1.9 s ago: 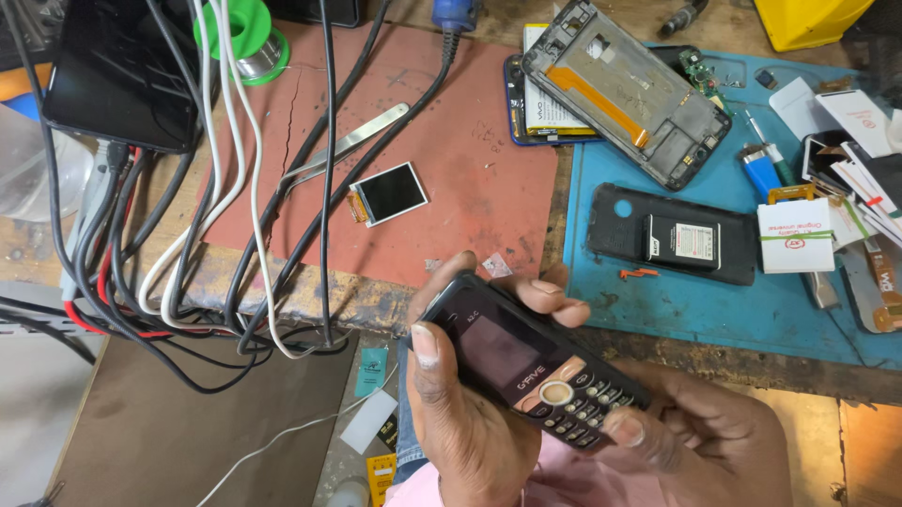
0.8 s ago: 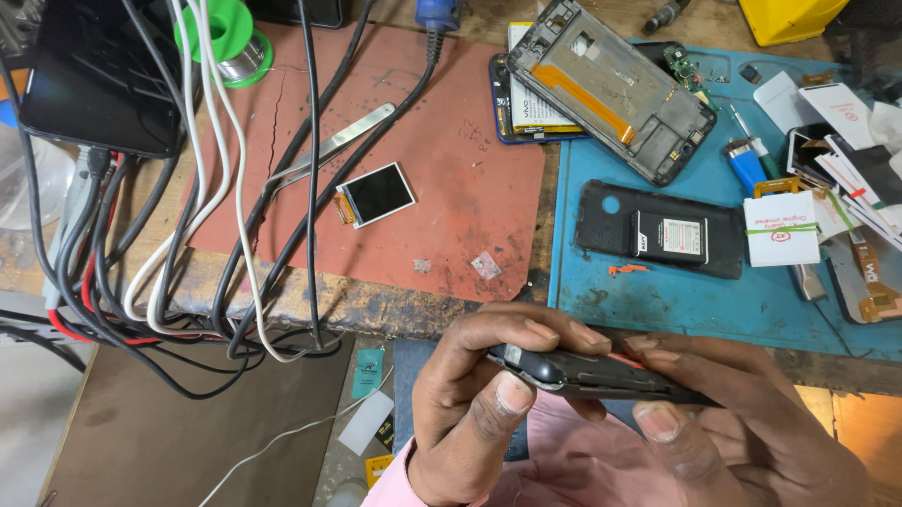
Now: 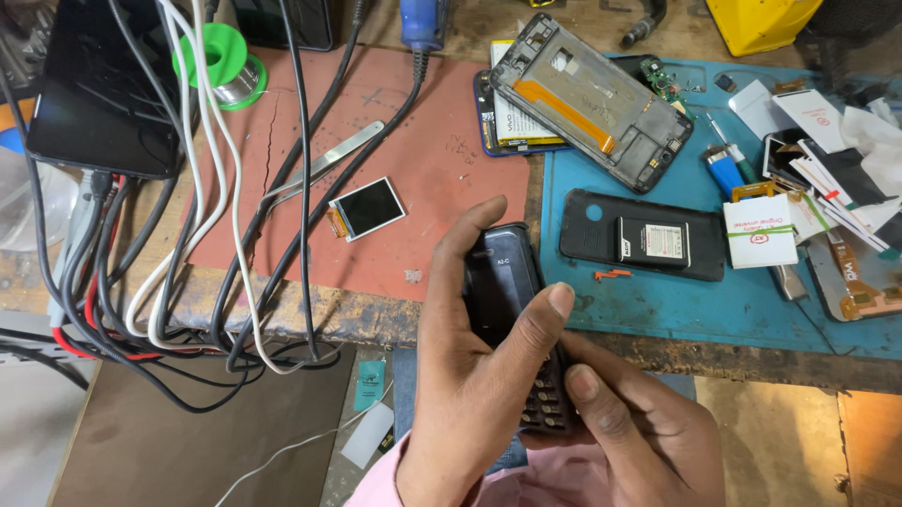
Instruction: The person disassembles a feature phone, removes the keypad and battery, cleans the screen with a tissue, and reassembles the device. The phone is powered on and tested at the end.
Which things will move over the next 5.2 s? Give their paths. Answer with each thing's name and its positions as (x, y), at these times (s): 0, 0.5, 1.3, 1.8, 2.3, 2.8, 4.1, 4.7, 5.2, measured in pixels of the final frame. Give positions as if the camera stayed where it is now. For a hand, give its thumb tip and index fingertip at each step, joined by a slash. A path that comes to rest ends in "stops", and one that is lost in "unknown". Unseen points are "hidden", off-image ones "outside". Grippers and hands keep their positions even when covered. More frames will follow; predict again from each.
black feature phone body: (519, 327) (500, 326) (509, 336) (513, 332) (512, 318) (502, 306) (490, 302) (483, 306) (478, 310)
black phone front cover: (510, 330) (483, 344) (489, 354) (494, 351) (489, 349) (485, 351) (459, 338) (451, 339) (446, 343)
black and gold keypad: (541, 397) (511, 381) (518, 390) (524, 384) (534, 368) (548, 379) (588, 292) stops
small orange side button strip: (612, 275) (612, 275) (636, 276) (638, 283) stops
left hand: (560, 296)/(497, 207) (517, 293)/(477, 210) (522, 317)/(481, 222) (525, 312)/(481, 226) (506, 305)/(455, 228) (491, 301)/(445, 223) (469, 287)/(446, 203) (458, 289)/(434, 211) (451, 290)/(431, 215)
right hand: (585, 378)/(560, 340) (617, 292)/(641, 275) (636, 302)/(651, 275) (816, 329)/(847, 303) (545, 437)/(576, 374) (569, 405)/(594, 365) (664, 373)/(679, 346) (493, 449)/(489, 417) (491, 454)/(485, 418)

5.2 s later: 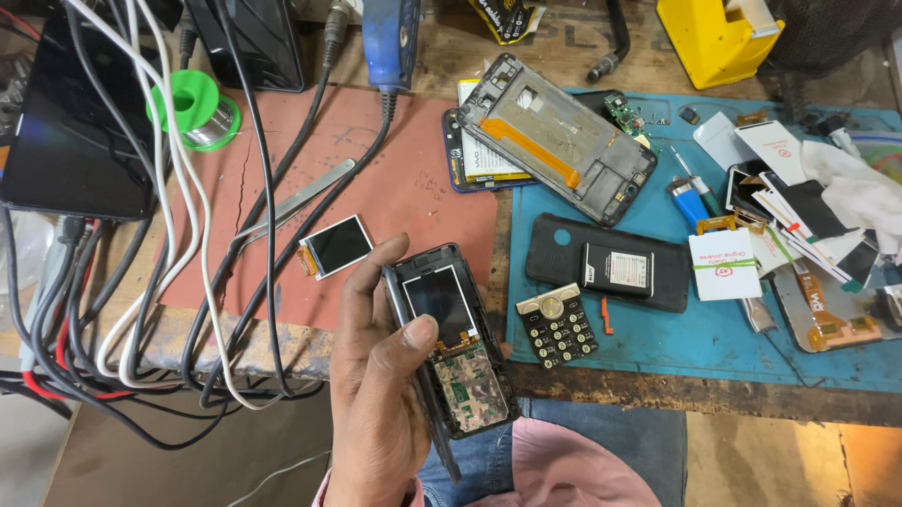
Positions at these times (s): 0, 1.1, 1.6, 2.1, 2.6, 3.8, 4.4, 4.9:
black feature phone body: (454, 341) (459, 335) (460, 334) (461, 332) (464, 333) (461, 336) (464, 336) (472, 335)
small orange side button strip: (606, 315) (606, 315) (606, 315) (606, 315) (606, 315) (644, 348) (552, 350) (515, 347)
left hand: (424, 323)/(408, 244) (436, 323)/(408, 241) (438, 319)/(413, 234) (438, 317)/(413, 233) (428, 322)/(423, 235) (405, 323)/(414, 234) (419, 327)/(419, 238) (432, 326)/(429, 237)
right hand: (474, 482)/(469, 445) (476, 479)/(468, 442) (483, 474)/(477, 434) (687, 362)/(700, 325) (657, 349)/(675, 319) (683, 366)/(674, 328) (598, 358)/(582, 326) (558, 353)/(547, 326)

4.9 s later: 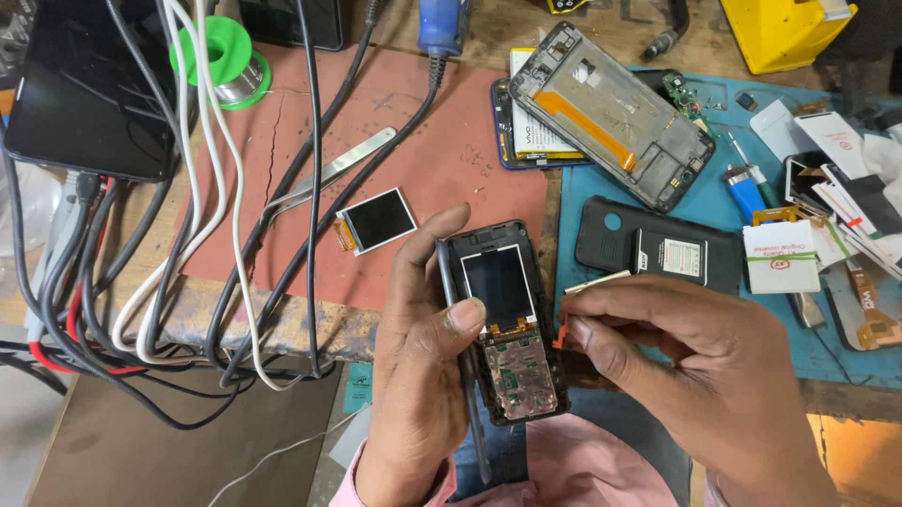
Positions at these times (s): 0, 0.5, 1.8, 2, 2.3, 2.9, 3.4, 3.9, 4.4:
black feature phone body: (507, 321) (511, 321) (508, 319) (506, 319) (507, 320) (508, 318) (498, 310) (503, 314) (474, 324)
black phone front cover: (464, 361) (472, 358) (469, 351) (468, 355) (467, 358) (483, 354) (483, 318) (493, 316) (635, 254)
small orange side button strip: (561, 335) (550, 329) (545, 322) (547, 319) (548, 322) (545, 322) (534, 300) (545, 311) (505, 299)
left hand: (471, 310)/(461, 218) (477, 310)/(465, 214) (470, 303)/(459, 211) (471, 309)/(460, 214) (472, 308)/(460, 211) (501, 306)/(465, 210) (383, 290)/(392, 200) (360, 311)/(427, 223) (346, 307)/(393, 230)
right hand: (590, 342)/(577, 315) (577, 331)/(567, 297) (560, 334)/(552, 286) (561, 330)/(566, 271) (577, 331)/(569, 288) (611, 356)/(613, 307) (489, 440)/(557, 372) (518, 401)/(590, 338) (628, 371)/(759, 289)

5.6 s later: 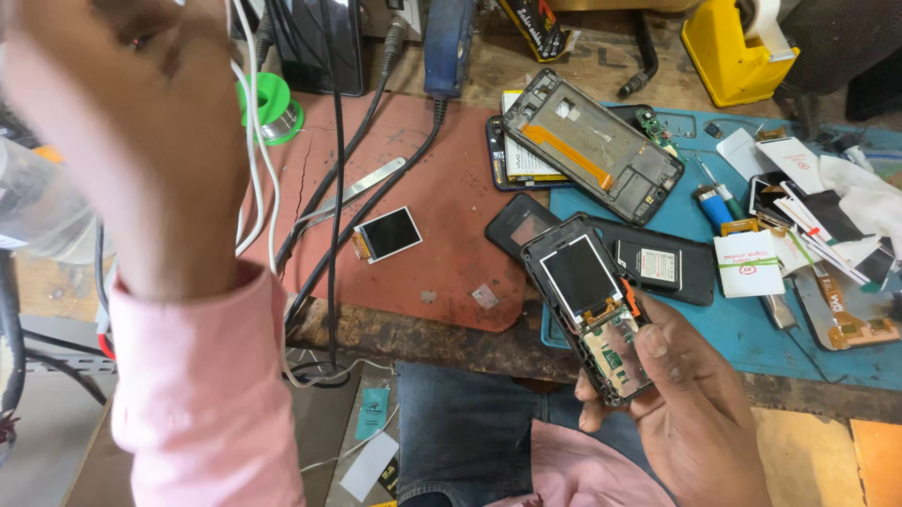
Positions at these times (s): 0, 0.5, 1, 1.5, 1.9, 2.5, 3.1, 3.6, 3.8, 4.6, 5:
black feature phone body: (592, 308) (593, 309) (594, 312) (595, 312) (595, 313) (596, 315) (588, 322) (483, 385) (475, 380) (462, 366) (469, 364)
black and gold keypad: (588, 311) (588, 311) (588, 311) (588, 311) (588, 311) (588, 311) (588, 311) (588, 311) (588, 311) (602, 339) (620, 362)
small orange side button strip: (630, 297) (633, 298) (633, 300) (635, 301) (636, 301) (638, 303) (627, 313) (518, 369) (507, 359) (496, 347) (503, 345)
right hand: (657, 340)/(611, 298) (658, 338)/(618, 294) (657, 339)/(616, 295) (662, 342)/(620, 294) (663, 343)/(620, 298) (665, 345)/(625, 299) (739, 356)/(611, 315) (615, 439)/(591, 343) (608, 413)/(642, 336) (591, 385)/(675, 297) (618, 412)/(717, 323)

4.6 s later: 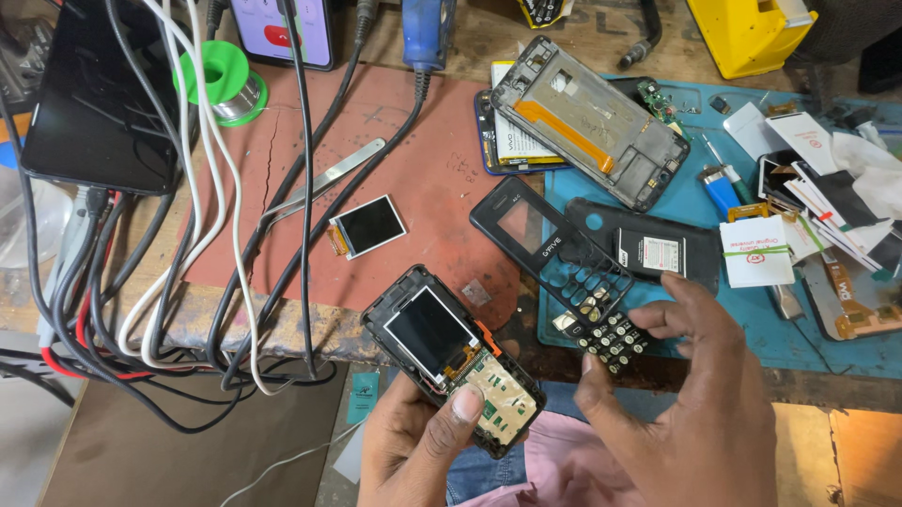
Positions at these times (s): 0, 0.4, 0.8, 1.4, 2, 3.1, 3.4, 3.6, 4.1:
black feature phone body: (452, 359) (460, 357) (490, 364) (522, 384) (593, 451) (501, 412) (503, 408) (507, 401) (505, 397)
black and gold keypad: (602, 335) (622, 357) (612, 402) (555, 435) (584, 503) (504, 463) (504, 459) (505, 451) (496, 445)
small orange side button strip: (488, 338) (494, 335) (525, 340) (556, 360) hidden (538, 409) stops
white tissue: (868, 169) (868, 169) (868, 169) (868, 169) (868, 169) (868, 169) (868, 169) (748, 233) (525, 352)
left hand: (468, 392)/(473, 347) (461, 398)/(475, 344) (486, 401)/(510, 348) (523, 427)/(546, 375) outside/(593, 458) (500, 443)/(526, 410) (500, 436)/(528, 410) (504, 429)/(535, 413) (493, 419)/(519, 418)
right hand: (586, 375)/(674, 283) (613, 400)/(716, 309) (632, 441)/(728, 347) (612, 476)/(652, 394) (565, 444)/(632, 287) (559, 432)/(512, 416) (552, 435)/(513, 425) (547, 437)/(515, 431) (571, 427)/(547, 368)

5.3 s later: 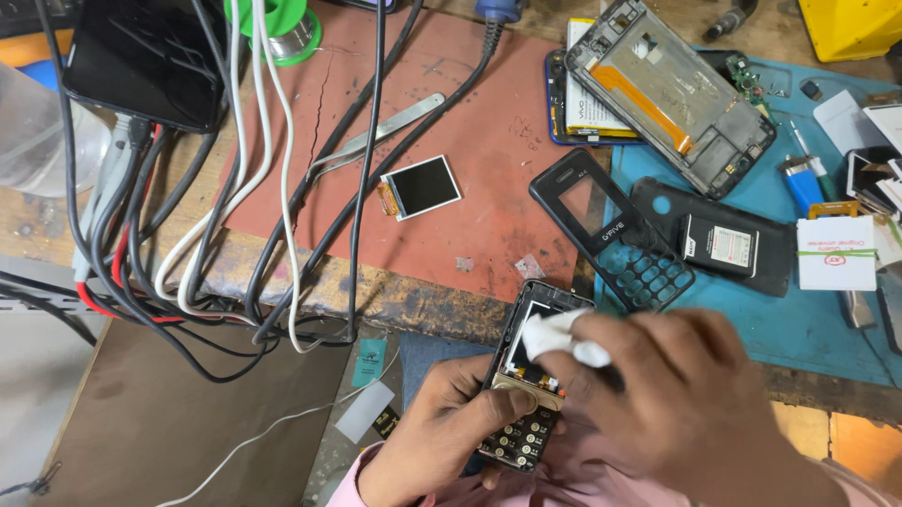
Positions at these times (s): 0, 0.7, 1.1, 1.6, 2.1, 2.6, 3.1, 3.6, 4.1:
black feature phone body: (533, 377) (533, 378) (533, 382) (555, 420) (549, 458) (545, 444) (550, 405) (592, 440) (554, 389)
black and gold keypad: (519, 424) (519, 426) (518, 431) (527, 466) (526, 483) (520, 480) (537, 459) (592, 481) (554, 441)
small orange side button strip: (562, 394) (564, 395) (564, 394) (583, 444) (585, 470) (578, 466) (582, 421) (586, 402) (590, 385)
white tissue: (558, 337) (573, 335) (699, 298) (737, 218) stops
left hand: (517, 398)/(537, 406) (521, 399)/(543, 402) (519, 406)/(545, 402) (539, 449)/(564, 449) (533, 472)/(560, 468) (528, 467)/(550, 468) (537, 443)/(561, 431) (589, 473)/(599, 459) (553, 427)/(573, 404)
right hand: (563, 400)/(544, 340) (598, 392)/(574, 351) (709, 327)/(726, 304) (635, 410)/(636, 297) (614, 483)/(555, 393) (606, 463)/(561, 365) (659, 413)/(718, 330) (581, 301)/(614, 241) (634, 280)/(677, 226)

